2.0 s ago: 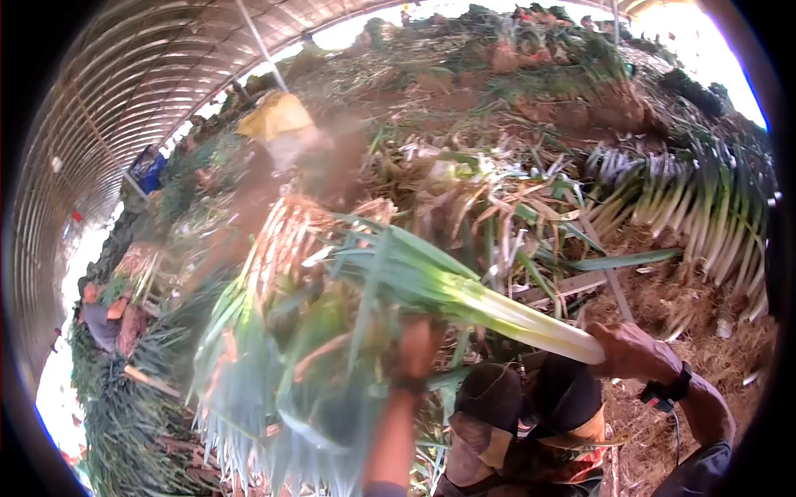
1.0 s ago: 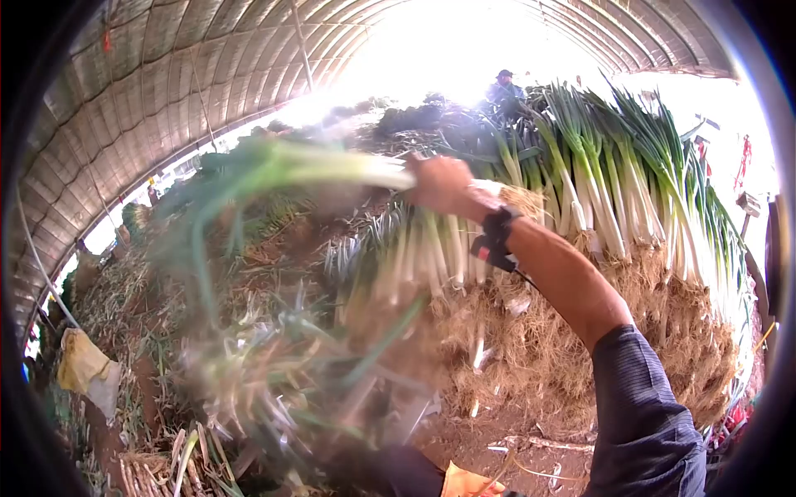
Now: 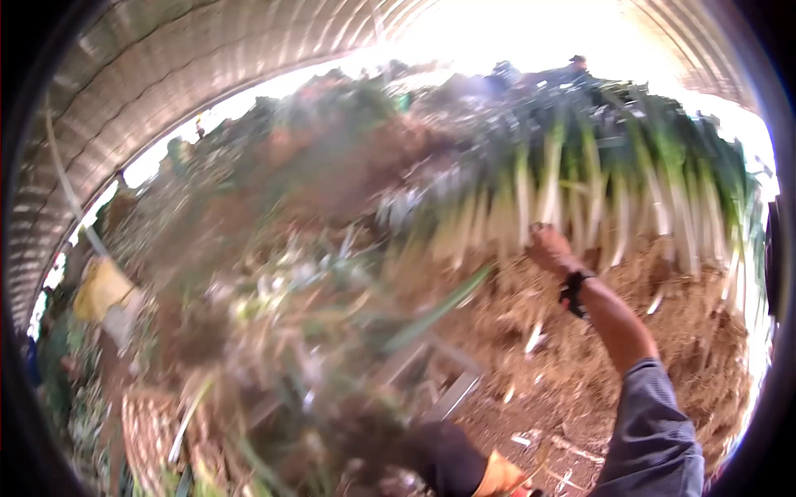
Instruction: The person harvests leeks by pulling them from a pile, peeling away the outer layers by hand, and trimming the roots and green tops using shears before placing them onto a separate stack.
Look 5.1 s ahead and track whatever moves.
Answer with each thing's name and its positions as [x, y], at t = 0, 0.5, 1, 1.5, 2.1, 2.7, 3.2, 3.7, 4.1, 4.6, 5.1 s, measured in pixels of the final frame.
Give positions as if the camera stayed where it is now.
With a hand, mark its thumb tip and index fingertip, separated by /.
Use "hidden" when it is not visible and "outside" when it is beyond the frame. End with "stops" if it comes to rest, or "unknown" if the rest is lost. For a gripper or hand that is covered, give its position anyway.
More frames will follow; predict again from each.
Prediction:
thin leek: hidden hidden hidden [233, 341] [228, 458] [239, 493] outside [258, 485] [279, 468] [319, 400] [272, 435]
left hand: outside/[299, 496] [296, 436]/[290, 433] [275, 377]/[266, 367] [215, 382]/[212, 373] outside/[189, 496] outside outside/[247, 476] outside/[249, 491] outside outside [292, 475]/[274, 447]
right hand: [528, 249]/[533, 231] [391, 477]/[378, 465] [381, 480]/[363, 460] [380, 474]/[365, 455] [284, 421]/[257, 411] [272, 461]/[265, 457] [280, 496]/[268, 489] [303, 492]/[299, 482] [345, 460]/[352, 453] [391, 412]/[388, 410] [359, 460]/[365, 467]

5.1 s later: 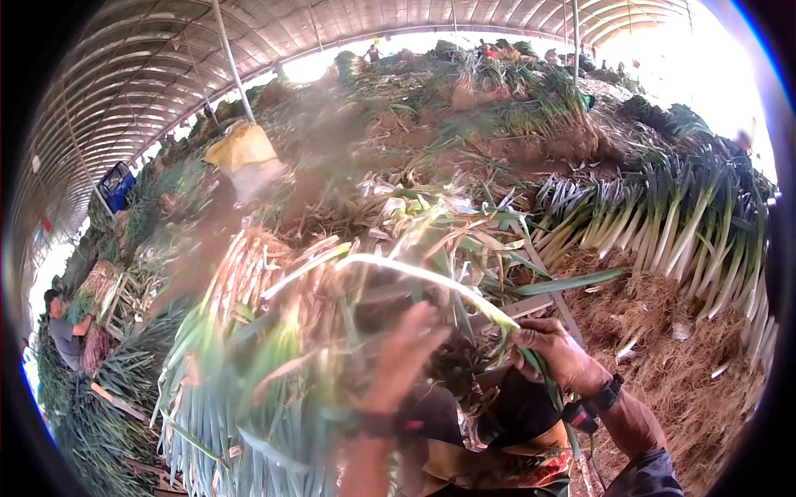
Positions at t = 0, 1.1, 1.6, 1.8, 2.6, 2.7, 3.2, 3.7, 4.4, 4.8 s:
thin leek: [454, 286] [441, 321] [456, 314] [461, 329] [477, 377] [485, 362] [574, 321] outside hidden hidden
left hand: [443, 330]/[428, 306] [424, 338]/[442, 342] [302, 340]/[311, 335] [277, 339]/[284, 342] [260, 353]/[253, 346] [252, 353]/[250, 352] [310, 356]/[307, 339] [337, 366]/[336, 358] [336, 375]/[333, 357] [371, 374]/[343, 355]
right hand: [520, 332]/[512, 346] [511, 363]/[502, 378] [528, 361]/[520, 373] [535, 363]/[526, 373] [545, 389]/[540, 396] [551, 381]/[550, 394] [612, 362]/[608, 361] outside [615, 410]/[617, 407] [471, 373]/[470, 339]

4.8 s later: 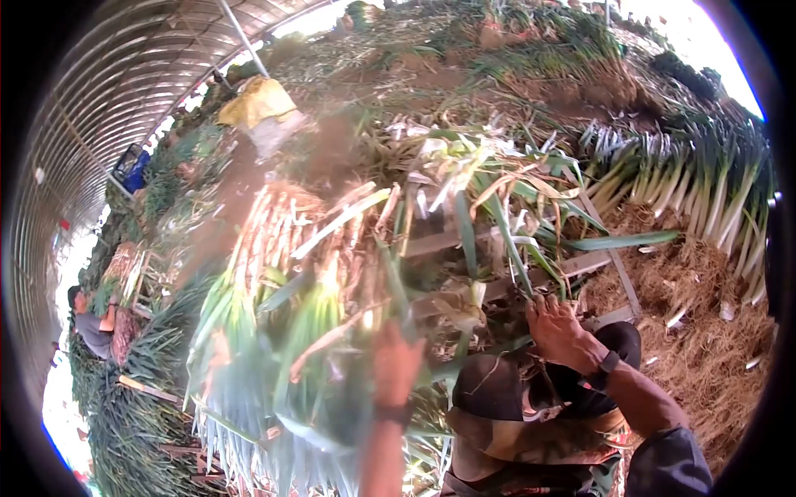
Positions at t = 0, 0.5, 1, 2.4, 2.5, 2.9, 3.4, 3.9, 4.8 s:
thick leek: hidden hidden hidden [433, 305] [434, 303] [421, 293] [368, 286] [402, 276] [434, 311]
dark metal shears: hidden [526, 309] [492, 321] [487, 329] [486, 320] [508, 315] [510, 321] hidden hidden
left hand: [424, 342]/[391, 320] [419, 319]/[406, 298] [346, 302]/[319, 289] [434, 337]/[417, 325] [435, 336]/[419, 324] [421, 322]/[416, 320] [361, 303]/[364, 291] [409, 328]/[405, 308] [434, 367]/[442, 346]
right hand: [534, 339]/[535, 301] [519, 360]/[532, 301] [503, 355]/[501, 314] [497, 357]/[511, 329] [495, 349]/[509, 321] [509, 342]/[528, 313] [515, 352]/[526, 320] [465, 329]/[464, 284] [455, 332]/[445, 305]

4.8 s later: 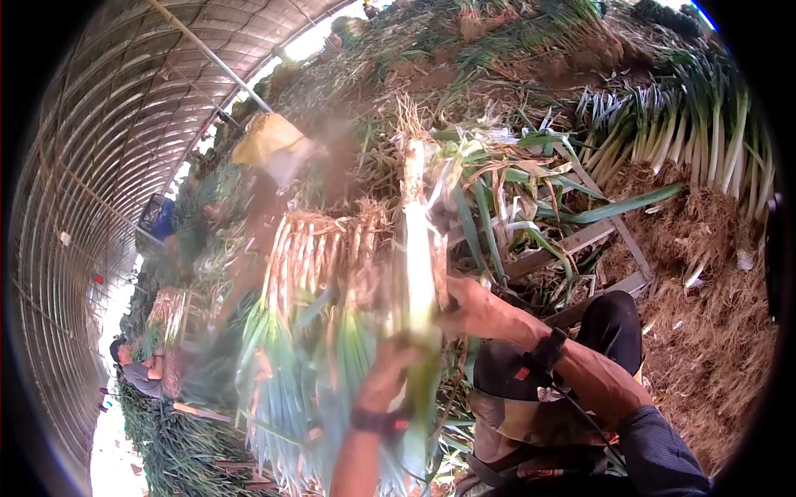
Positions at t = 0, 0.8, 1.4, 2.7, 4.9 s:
thick leek: [420, 304] [434, 304] [435, 314] [428, 397] hidden
left hand: [424, 353]/[434, 335] [439, 360]/[439, 340] [437, 365]/[427, 345] [422, 464]/[434, 460] unknown
right hand: [437, 321]/[428, 298] [444, 309]/[446, 295] [445, 306]/[437, 299] [456, 297]/[427, 257] unknown

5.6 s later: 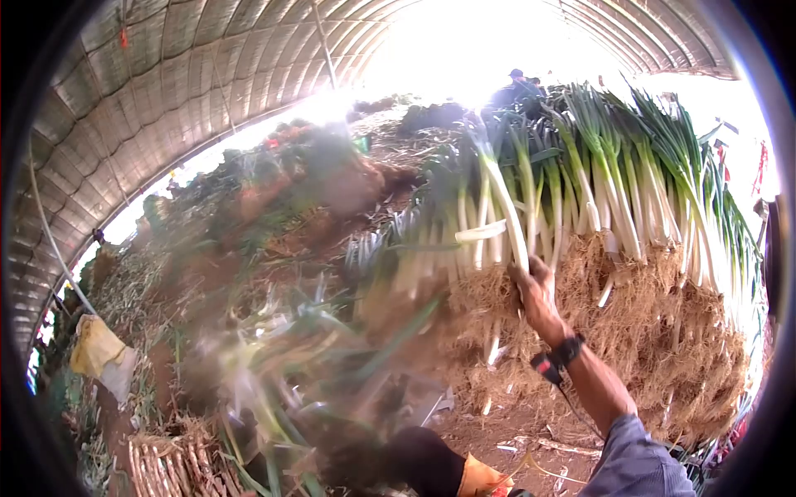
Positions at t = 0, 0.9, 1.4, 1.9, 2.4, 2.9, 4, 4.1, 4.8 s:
thick leek: hidden [327, 369] [492, 186] [488, 210] [488, 210] [488, 210] hidden hidden hidden
long leek leaf with white sheath: hidden [270, 432] [307, 420] [327, 417] [330, 401] [286, 404] [232, 364] stops

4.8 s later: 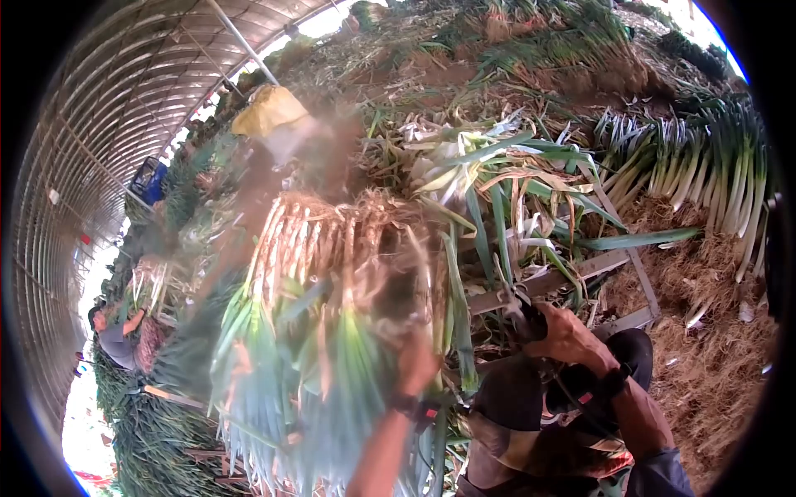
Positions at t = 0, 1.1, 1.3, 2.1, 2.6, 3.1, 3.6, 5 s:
dark metal shears: [525, 317] [464, 399] [461, 391] [460, 367] [452, 318] [470, 316] [530, 356] [449, 373]
leek with loose pinkish skin: [423, 304] [426, 339] [425, 340] [426, 337] [428, 316] [429, 319] [472, 313] [468, 325]
left hand: [443, 349]/[416, 326] [419, 386]/[423, 367] [423, 388]/[424, 376] [438, 379]/[421, 363] [438, 365]/[421, 357] [443, 366]/[427, 350] [471, 359]/[451, 336] [421, 371]/[400, 354]
right hand: [529, 351]/[535, 318] [476, 429]/[490, 398] [472, 420]/[489, 390] [469, 391]/[479, 361] [467, 332]/[460, 314] [483, 345]/[484, 315] [543, 391]/[553, 355] [465, 396]/[474, 365]

